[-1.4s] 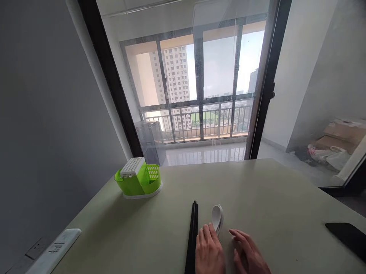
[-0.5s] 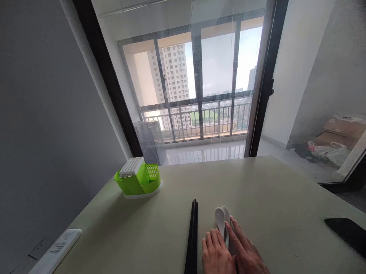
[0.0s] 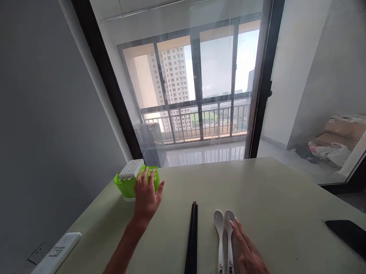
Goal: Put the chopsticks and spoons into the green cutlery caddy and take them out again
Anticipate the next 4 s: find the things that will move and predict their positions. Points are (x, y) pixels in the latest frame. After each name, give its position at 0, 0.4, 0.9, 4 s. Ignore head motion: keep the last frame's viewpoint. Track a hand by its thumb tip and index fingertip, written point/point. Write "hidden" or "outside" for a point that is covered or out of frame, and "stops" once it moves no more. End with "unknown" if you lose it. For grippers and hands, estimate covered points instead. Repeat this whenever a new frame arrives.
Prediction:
green cutlery caddy: (137, 182) (141, 181) (191, 179) (200, 178)
left hand: (161, 180)/(155, 170) (142, 174)/(138, 169) (199, 173)/(194, 165) unknown

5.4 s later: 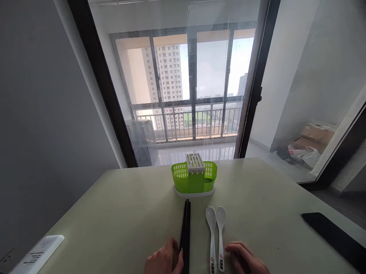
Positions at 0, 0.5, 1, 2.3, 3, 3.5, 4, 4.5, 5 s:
pair of black chopsticks: hidden (175, 225) (176, 209) (180, 197) (178, 196) (179, 198) (186, 152) (182, 164) (183, 164)

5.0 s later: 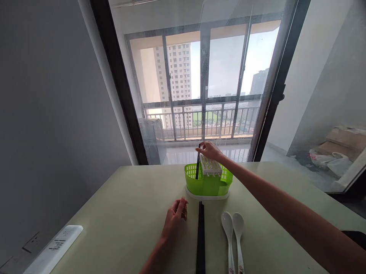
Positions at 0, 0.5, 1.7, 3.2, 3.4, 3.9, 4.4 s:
pair of black chopsticks: (200, 237) (200, 237) (182, 201) (203, 161) (202, 152) (195, 163) (196, 162)
left hand: (185, 198)/(188, 205) (198, 215)/(197, 221) (185, 203)/(186, 200) (200, 219)/(198, 212) (200, 219)/(197, 212) (199, 218)/(198, 218) (198, 215)/(199, 219)
right hand: (196, 147)/(199, 147) (198, 203)/(201, 207) (225, 224)/(229, 234) (216, 132)/(216, 140) (209, 125)/(211, 133) (195, 146)/(196, 151) (197, 142)/(197, 139)

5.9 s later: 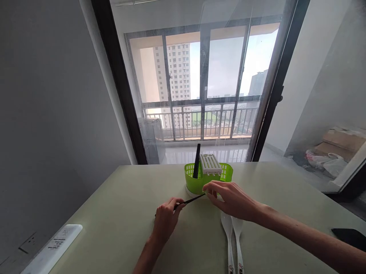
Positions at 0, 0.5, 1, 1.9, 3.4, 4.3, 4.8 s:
pair of black chopsticks: (180, 205) (188, 206) (191, 207) (194, 204) (194, 164) stops
white soup spoon: (238, 237) (238, 237) (238, 237) (238, 237) (238, 237) (236, 233) (242, 223)
left hand: (183, 204)/(185, 204) (190, 204)/(192, 205) (194, 209)/(195, 210) (198, 215)/(199, 215) (197, 212)/(198, 219) (197, 214)/(199, 221) (197, 214)/(199, 222)
right hand: (209, 194)/(204, 194) (186, 198)/(186, 198) (191, 192)/(192, 199) (191, 187)/(201, 194) (190, 149)/(188, 148) (240, 218)/(234, 216) (239, 199)/(239, 203)

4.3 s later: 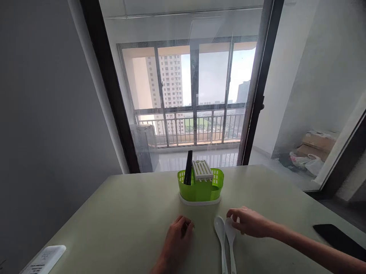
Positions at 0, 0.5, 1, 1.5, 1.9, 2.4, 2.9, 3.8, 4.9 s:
white soup spoon: (231, 241) (235, 229) (187, 167) (188, 177) (190, 183) stops
white soup spoon: (222, 241) (222, 241) (222, 241) (222, 241) (222, 241) (222, 241) (222, 241) (215, 242) (215, 219)
right hand: (234, 223)/(228, 222) (231, 205)/(232, 209) (199, 156)/(195, 153) (193, 176)/(190, 177) (195, 182)/(193, 186) (203, 201)/(191, 198) (223, 223)/(216, 214) (220, 222)/(223, 225) (214, 199)/(219, 203)

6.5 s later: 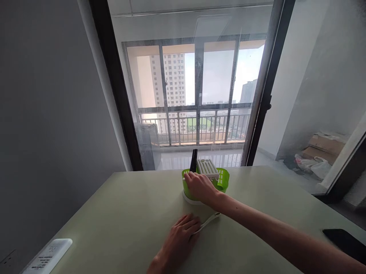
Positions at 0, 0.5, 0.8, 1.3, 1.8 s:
white soup spoon: (204, 225) (201, 222) (198, 221) (204, 217) (197, 209)
left hand: (199, 234)/(207, 227) (197, 226)/(202, 229) (192, 217)/(196, 234) (195, 224)/(197, 215) (186, 218)/(186, 205)
right hand: (190, 182)/(187, 181) (186, 210)/(180, 209) (198, 230)/(189, 220) (216, 217)/(214, 220) (217, 212)/(210, 198)

